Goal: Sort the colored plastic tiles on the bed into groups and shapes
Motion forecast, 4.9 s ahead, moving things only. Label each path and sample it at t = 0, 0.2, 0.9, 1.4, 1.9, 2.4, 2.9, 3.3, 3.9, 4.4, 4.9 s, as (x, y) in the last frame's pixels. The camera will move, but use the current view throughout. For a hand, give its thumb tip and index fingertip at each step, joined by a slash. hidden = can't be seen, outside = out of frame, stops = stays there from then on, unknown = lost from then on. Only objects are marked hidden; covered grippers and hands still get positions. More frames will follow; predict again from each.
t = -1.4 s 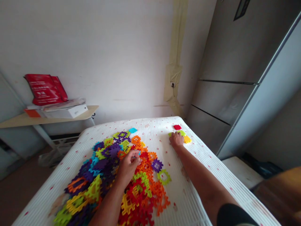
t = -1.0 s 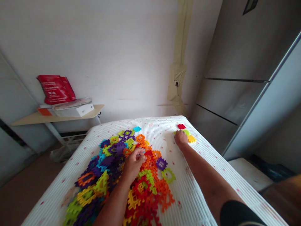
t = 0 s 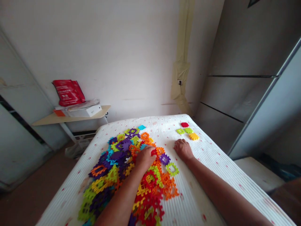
red four-pane window tile: (153, 153) (156, 152) (152, 148) (153, 148) (154, 147) (175, 126) stops
left hand: (153, 155)/(156, 149) (154, 156)/(157, 153) (149, 146)/(149, 141) (150, 146)/(147, 139) (151, 146)/(148, 139) (154, 152)/(157, 151) (155, 156)/(160, 156) (153, 154)/(158, 154) (157, 188)/(166, 171) (159, 166)/(159, 156) (151, 149)/(148, 150)
right hand: (175, 146)/(176, 147) (175, 146)/(176, 147) (176, 146)/(176, 146) (163, 151)/(161, 144) (152, 153)/(153, 146) (175, 129)/(177, 127) (175, 127)/(177, 126) (172, 126)/(173, 126) (172, 152)/(171, 154) stops

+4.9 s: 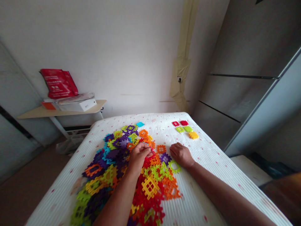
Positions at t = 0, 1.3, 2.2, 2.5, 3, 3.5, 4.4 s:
red open-frame tile: (149, 154) (167, 130) (165, 126) (166, 125) stops
right hand: (171, 150)/(171, 154) (168, 134)/(167, 128) (161, 134)/(164, 130) (162, 132)/(164, 127) stops

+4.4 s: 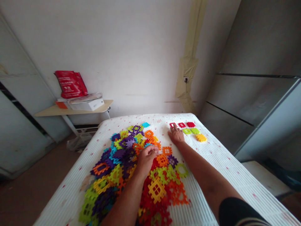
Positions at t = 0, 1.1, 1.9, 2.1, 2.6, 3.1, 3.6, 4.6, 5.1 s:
red four-pane window tile: hidden (157, 164) (150, 153) (152, 150) (150, 149) (153, 146) (151, 143) (182, 123) (182, 124)
left hand: (158, 151)/(158, 149) (155, 170)/(160, 159) (149, 152)/(153, 150) (149, 146)/(148, 143) (150, 147)/(148, 144) (149, 146)/(148, 142) (147, 143)/(144, 142) (157, 155)/(158, 157) (156, 156)/(158, 157)
right hand: (169, 132)/(170, 129) (165, 142)/(162, 140) (166, 143)/(162, 141) (164, 142)/(161, 140) (155, 148)/(152, 144) (156, 142)/(156, 141) (151, 147)/(152, 137) (183, 125)/(185, 124) (182, 126)/(184, 125)

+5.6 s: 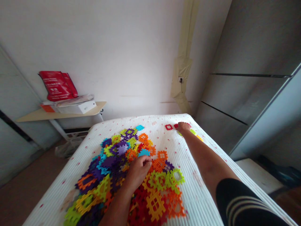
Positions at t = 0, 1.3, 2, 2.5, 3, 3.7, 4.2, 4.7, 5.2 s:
red four-pane window tile: hidden (139, 165) (136, 152) (138, 150) (137, 149) (152, 134) (178, 125) stops
left hand: (150, 163)/(152, 164) (144, 153)/(142, 152) (137, 150)/(133, 147) stops
right hand: (178, 128)/(180, 127) (149, 147)/(149, 144) (144, 154)/(140, 146) (144, 155)/(139, 143) (140, 156)/(139, 141) (152, 139)/(154, 132) (178, 127)/(180, 125) unknown

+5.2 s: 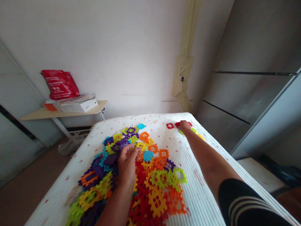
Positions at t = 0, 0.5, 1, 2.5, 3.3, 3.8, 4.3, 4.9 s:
red four-pane window tile: hidden (137, 171) (136, 169) (143, 151) (171, 128) (179, 124) stops
left hand: (138, 148)/(133, 145) (130, 146)/(127, 143) (129, 147)/(124, 143) (139, 147)/(138, 152) (143, 148)/(142, 149) stops
right hand: (179, 127)/(181, 125) (161, 144)/(158, 143) (136, 177)/(136, 166) (146, 162)/(142, 142) (170, 132)/(172, 126) (179, 126)/(181, 124) (179, 127)/(181, 125) (174, 127)/(174, 124)

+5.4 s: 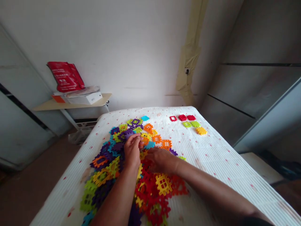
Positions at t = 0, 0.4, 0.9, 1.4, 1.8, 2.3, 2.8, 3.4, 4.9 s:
red four-pane window tile: (146, 165) (147, 164) (152, 163) (155, 157) (153, 148) (155, 141) (153, 140) (154, 138) (168, 123)
left hand: (141, 137)/(140, 135) (141, 137)/(140, 135) (142, 137)/(140, 136) (142, 137)/(141, 135) (144, 138)/(143, 136) (150, 138)/(150, 140) (150, 139)/(148, 134) stops
right hand: (150, 170)/(147, 163) (149, 172)/(149, 164) (153, 167)/(153, 160) (159, 162)/(156, 155) (163, 147)/(162, 146) (163, 139)/(162, 141) (165, 137)/(160, 136) (158, 143)/(155, 133) (168, 128)/(170, 122)

